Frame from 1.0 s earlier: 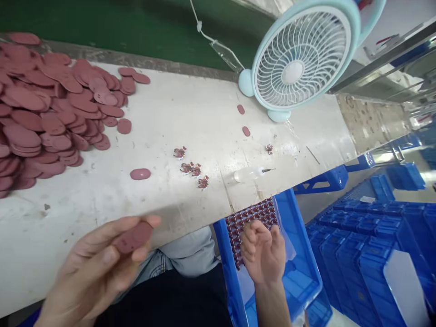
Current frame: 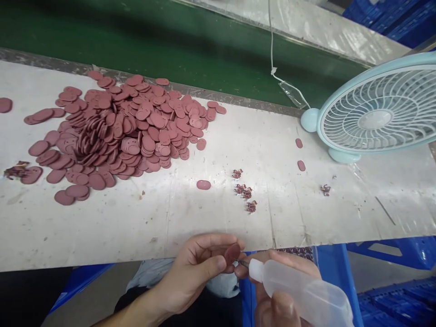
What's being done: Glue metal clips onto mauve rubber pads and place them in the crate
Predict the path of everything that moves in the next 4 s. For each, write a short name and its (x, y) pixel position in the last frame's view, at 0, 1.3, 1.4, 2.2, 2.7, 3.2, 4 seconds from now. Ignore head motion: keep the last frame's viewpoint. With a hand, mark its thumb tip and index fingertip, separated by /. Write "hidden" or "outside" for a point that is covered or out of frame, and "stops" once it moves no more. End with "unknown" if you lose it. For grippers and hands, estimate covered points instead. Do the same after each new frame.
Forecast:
clear glue bottle with needle tip: (303, 292) (302, 302) (301, 303) (304, 215) stops
mauve oval rubber pad: (232, 253) (231, 258) (230, 257) (214, 247) (209, 245) (218, 257) (221, 257)
small metal clip: (251, 207) (251, 207) (251, 207) (251, 207) (253, 212) (228, 259) (230, 257)
left hand: (229, 260)/(235, 241) (228, 260)/(234, 243) (227, 259)/(234, 243) (210, 249)/(217, 233) (205, 245)/(213, 231) (216, 265)/(221, 243) (220, 264)/(219, 267)

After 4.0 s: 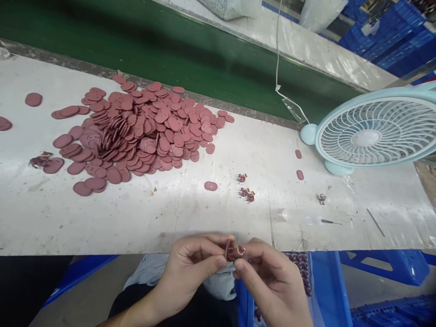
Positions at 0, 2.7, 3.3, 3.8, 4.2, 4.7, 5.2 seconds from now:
clear glue bottle with needle tip: (301, 217) (301, 217) (304, 249) (298, 267) (299, 287) (293, 291) (297, 291)
mauve oval rubber pad: (211, 185) (195, 224) (226, 248) (226, 251) (231, 256) stops
left hand: (229, 257)/(227, 259) (209, 228)/(212, 218) (226, 250)/(228, 238) (227, 245)/(232, 239) (227, 258)/(234, 242) stops
right hand: (237, 261)/(234, 256) (304, 288)/(294, 285) (316, 249)/(290, 232) (295, 272)/(277, 244) (289, 290)/(283, 257) (283, 294)/(280, 264) (290, 297)/(282, 265)

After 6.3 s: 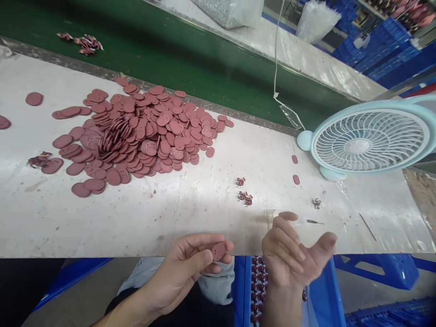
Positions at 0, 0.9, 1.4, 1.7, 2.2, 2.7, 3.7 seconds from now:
mauve oval rubber pad: (218, 251) (199, 248) (197, 241) (206, 247) (210, 251) (215, 248) (252, 252)
small metal clip: (240, 182) (229, 191) (223, 242) (215, 246) (220, 253) (223, 246) (257, 250)
left hand: (215, 249)/(223, 238) (195, 247)/(205, 234) (193, 243)/(200, 228) (202, 250)/(206, 232) (208, 256)/(205, 259) (212, 253)/(211, 259) (195, 169)/(199, 150)
right hand: (302, 226)/(293, 216) (229, 192)/(232, 189) (221, 246)/(216, 237) (215, 252)/(210, 240) (221, 260)/(217, 251) (221, 253)/(217, 249) (263, 252)/(257, 246)

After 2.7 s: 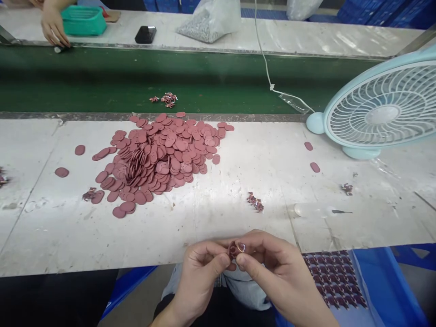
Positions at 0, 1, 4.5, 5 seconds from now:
mauve oval rubber pad: (232, 251) (273, 251) hidden hidden
small metal clip: (239, 248) (289, 255) hidden hidden
handful of mauve rubber pads: hidden (193, 163) (209, 211) (209, 211)
bunch of metal clips: (167, 99) (167, 99) (254, 116) (262, 171)
left hand: (230, 255)/(230, 261) (203, 178)/(204, 161) unknown
right hand: (237, 254)/(233, 250) (284, 251)/(278, 245) (248, 116)/(253, 117) (255, 194)/(250, 184)

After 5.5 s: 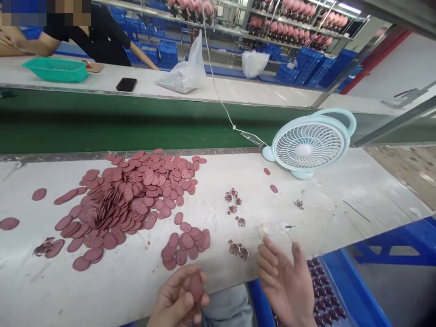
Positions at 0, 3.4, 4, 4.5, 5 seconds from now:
clear glue bottle with needle tip: (272, 229) (243, 280) (240, 278) (273, 240) (267, 225)
mauve oval rubber pad: (196, 287) (220, 291) (220, 292) (218, 290) (207, 286)
small metal clip: (243, 253) (243, 253) (243, 253) (243, 253) (233, 249)
left hand: (196, 291)/(196, 268) (217, 300)/(220, 281) (216, 299)/(219, 281) (215, 295)/(217, 279) (202, 290)/(205, 275)
right hand: (283, 243)/(266, 238) (252, 296)/(248, 272) (255, 300)/(249, 273) (285, 231)/(272, 225) (246, 255)/(244, 244)

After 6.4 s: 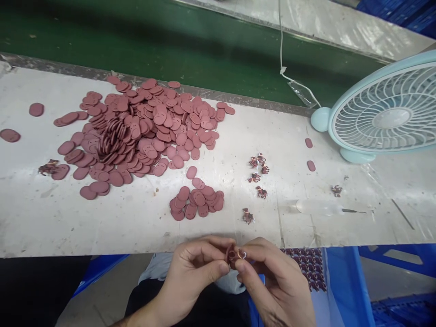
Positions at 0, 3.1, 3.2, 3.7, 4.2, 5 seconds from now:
clear glue bottle with needle tip: (317, 207) (317, 207) (317, 207) (316, 270) (280, 278) (287, 248)
mauve oval rubber pad: hidden (243, 271) (247, 272) (237, 257) hidden hidden
left hand: (228, 264)/(224, 264) (242, 265)/(231, 262) (245, 265)/(238, 258) (233, 252)/(239, 244) (235, 256)/(240, 271) (243, 283)/(255, 266)
right hand: (237, 264)/(234, 258) (351, 264)/(302, 240) (351, 232)/(309, 211) (332, 280)/(299, 250) (301, 296)/(262, 257) (317, 248)/(284, 235)

